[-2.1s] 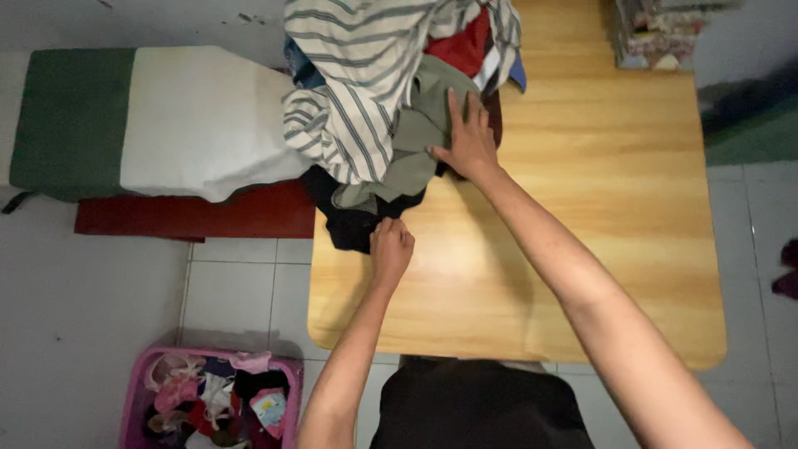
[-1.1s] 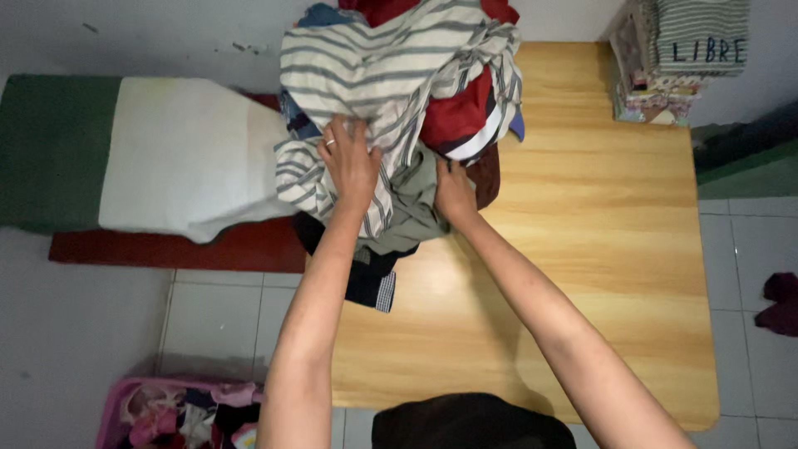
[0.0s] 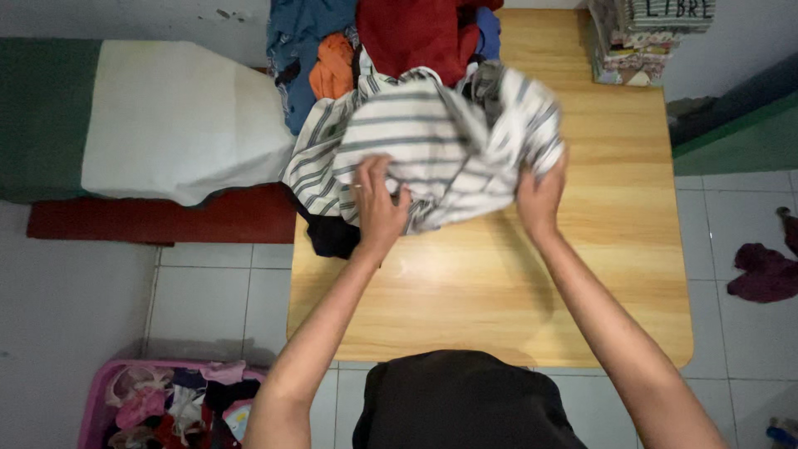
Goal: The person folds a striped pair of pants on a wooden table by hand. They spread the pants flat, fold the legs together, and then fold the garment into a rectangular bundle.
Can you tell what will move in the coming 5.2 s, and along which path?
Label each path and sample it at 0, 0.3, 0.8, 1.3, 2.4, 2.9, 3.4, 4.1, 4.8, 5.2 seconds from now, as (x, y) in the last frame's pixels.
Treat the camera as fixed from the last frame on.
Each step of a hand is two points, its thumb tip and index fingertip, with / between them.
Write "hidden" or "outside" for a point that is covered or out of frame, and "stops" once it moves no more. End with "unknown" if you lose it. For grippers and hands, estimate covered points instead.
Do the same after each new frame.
striped drawstring pants: (424, 150) (421, 164) (408, 182) (427, 206) (436, 257) (426, 244) (426, 244) (426, 244) (447, 246) (451, 231)
olive green garment: hidden hidden (445, 145) (445, 145) (445, 145) (383, 158) (384, 135) (432, 16) hidden hidden
black garment: (330, 236) (330, 236) (330, 236) (330, 236) (330, 236) (289, 184) (334, 128) (314, 22) hidden hidden
left hand: (403, 187)/(389, 160) (402, 194)/(396, 175) (420, 226)/(419, 208) (433, 148)/(438, 126) (376, 296)/(381, 279) (311, 206)/(284, 214) (351, 108)/(333, 98) (327, 92)/(295, 57) (384, 223)/(384, 206) (336, 197)/(329, 187)
right hand: (528, 163)/(546, 137) (504, 210)/(521, 193) (490, 134)/(531, 87) (578, 190)/(572, 174) (446, 281)/(421, 247) (405, 184)/(374, 143) (392, 130)/(386, 98) (423, 91)/(406, 51) (473, 255)/(475, 227) (500, 234)/(507, 217)

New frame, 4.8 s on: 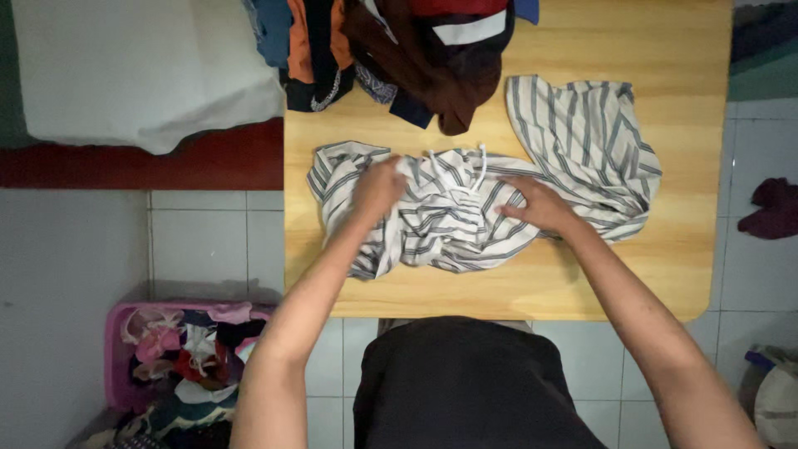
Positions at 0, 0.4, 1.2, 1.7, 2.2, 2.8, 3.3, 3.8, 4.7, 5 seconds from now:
striped drawstring pants: (474, 206) (480, 190) (477, 197) (540, 174) (467, 187) (469, 187) (455, 202) (486, 200) (489, 211) (504, 222)
left hand: (401, 178)/(399, 157) (347, 150)/(338, 138) (440, 225)/(425, 208) (403, 111)/(363, 89) (385, 241)/(392, 208) (315, 170)/(314, 148) (395, 262)/(405, 238) (443, 250)/(448, 221) (420, 263)/(417, 252) (401, 287)/(392, 263)
right hand: (497, 211)/(500, 179) (529, 189)/(537, 168) (557, 235)/(564, 211) (665, 139)/(676, 123) (557, 237)/(576, 210) (621, 214)/(628, 211) (581, 256)/(589, 243) (709, 225)/(705, 224) (658, 244)/(660, 227) (576, 229)/(576, 199)

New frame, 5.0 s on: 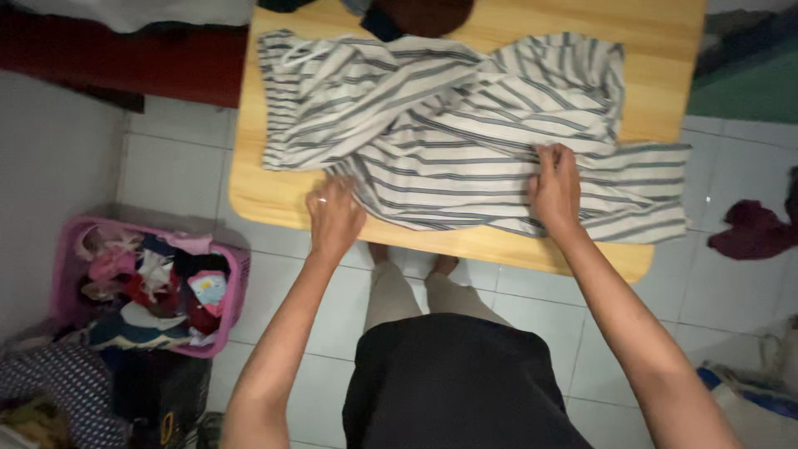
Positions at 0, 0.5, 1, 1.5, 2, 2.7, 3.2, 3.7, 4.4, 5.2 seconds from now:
striped drawstring pants: (461, 137) (450, 108) (458, 100) (426, 98) (442, 106) (448, 123) (442, 122) (438, 115) (396, 126) (390, 132)
left hand: (358, 208)/(352, 181) (264, 85)/(259, 79) (306, 135)/(282, 129) (216, 77)/(197, 50) (327, 179)/(325, 157) (349, 197)/(348, 179) (349, 171)/(348, 168) (354, 187)/(350, 185) (350, 206)/(356, 183) (329, 168)/(328, 167)
right hand: (542, 177)/(546, 143) (589, 37)/(592, 20) (436, 175)/(440, 161) (492, 163)/(494, 160) (479, 154)/(483, 149) (498, 171)/(506, 155) (513, 191)/(517, 189) (497, 140)/(489, 112) (512, 237)/(511, 213) (533, 198)/(530, 194)

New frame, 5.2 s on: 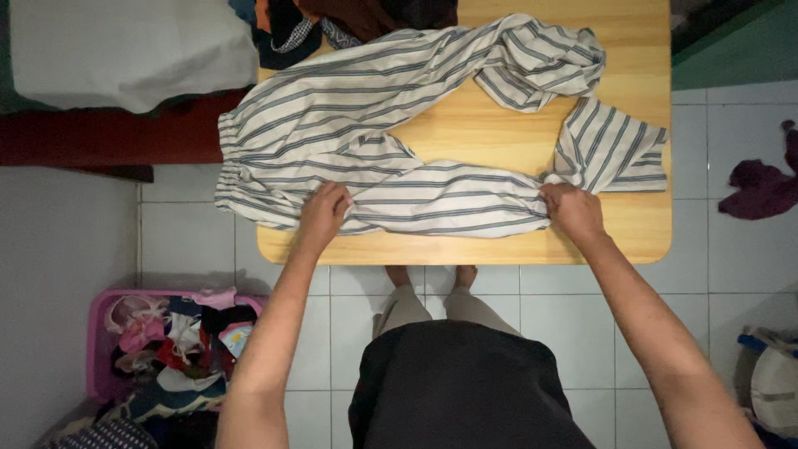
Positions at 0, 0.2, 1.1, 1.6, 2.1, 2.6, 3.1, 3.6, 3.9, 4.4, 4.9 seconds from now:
striped drawstring pants: (399, 156) (396, 151) (400, 114) (425, 88) (417, 140) (407, 137) (406, 133) (415, 137) (417, 139) (414, 140) (414, 150)
left hand: (347, 199)/(346, 199) (345, 171)/(345, 171) (354, 145)/(338, 127) (332, 114)/(333, 94) (364, 226)/(372, 204) (435, 234)/(436, 199) (439, 235)/(432, 199) (421, 232)/(424, 199) (420, 225)/(425, 208) (425, 227)/(431, 217) (425, 236)/(434, 222)
right hand: (547, 196)/(542, 192) (558, 184)/(554, 179) (498, 177)/(497, 175) (612, 85)/(611, 78) (520, 221)/(518, 216) (588, 147)/(600, 121) (617, 86)/(619, 87) (664, 199)/(660, 209) (685, 161)/(681, 163) (671, 210)/(663, 212) (664, 229)/(670, 222)

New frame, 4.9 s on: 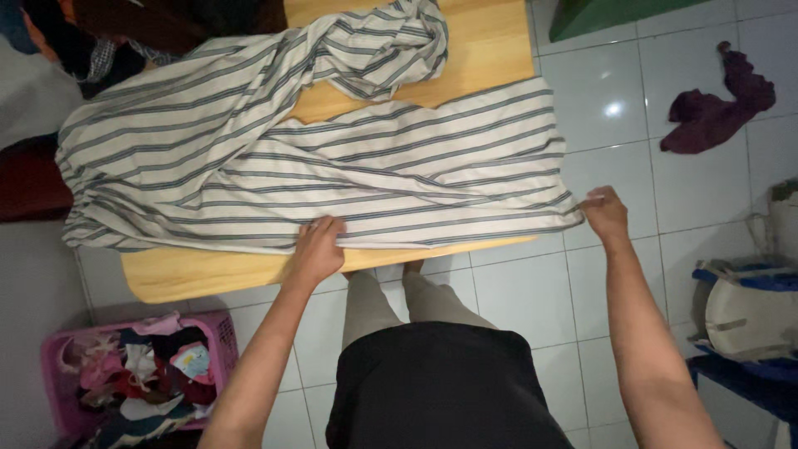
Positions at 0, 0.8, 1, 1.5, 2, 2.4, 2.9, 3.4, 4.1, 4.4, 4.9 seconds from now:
striped drawstring pants: (312, 156) (314, 154) (318, 150) (314, 146) (313, 147) (310, 139) (313, 144) (324, 155) (342, 143) (332, 149) (336, 136)
left hand: (335, 245)/(341, 230) (335, 143)/(341, 140) (343, 133)/(347, 127) (348, 140)/(349, 134) (328, 121)/(336, 119) (315, 96)/(317, 69) (346, 149)/(344, 120) (398, 197)/(401, 183) (410, 123)/(419, 97) (392, 90)/(398, 84) (376, 138)/(370, 111)
right hand: (585, 199)/(590, 191) (489, 139)/(489, 135) (502, 115)/(498, 112) (474, 126)/(476, 117) (457, 135)/(456, 119) (470, 86)/(470, 84) (532, 109)/(548, 82) (564, 141)/(571, 148) (577, 92)/(573, 100) (584, 104)/(581, 110) (510, 113)/(517, 73)

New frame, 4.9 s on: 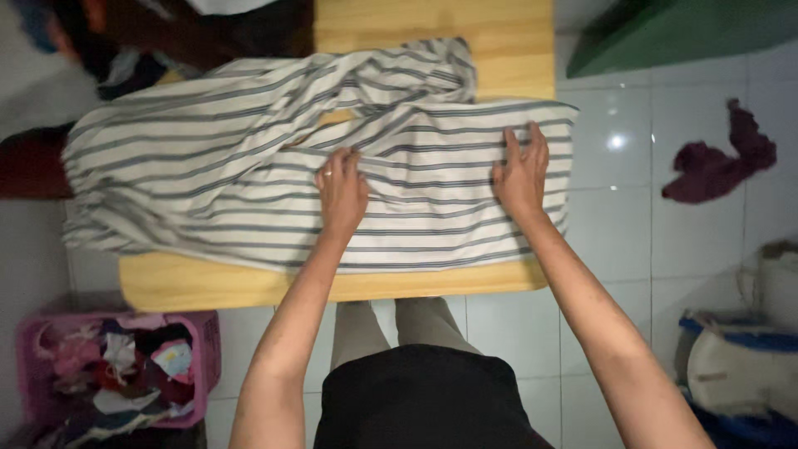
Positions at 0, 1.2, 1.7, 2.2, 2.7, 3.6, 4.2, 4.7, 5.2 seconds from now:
striped drawstring pants: (318, 175) (295, 175) (309, 179) (301, 211) (325, 214) (293, 217) (306, 217) (302, 200) (309, 203)
left hand: (359, 178)/(354, 152) (84, 216)/(84, 200) (153, 204)/(120, 188) (99, 240)/(110, 226) (134, 177)/(155, 188) (135, 193)/(115, 150) (177, 211)/(181, 198) (147, 150)/(146, 145) (183, 141)/(164, 112)
right hand: (497, 164)/(505, 128) (303, 151)/(323, 90) (262, 127)/(259, 91) (277, 265)/(251, 240) (221, 219)/(211, 183) (238, 199)/(244, 168) (269, 217)/(277, 209) (267, 211)/(268, 207) (303, 162)/(302, 145)

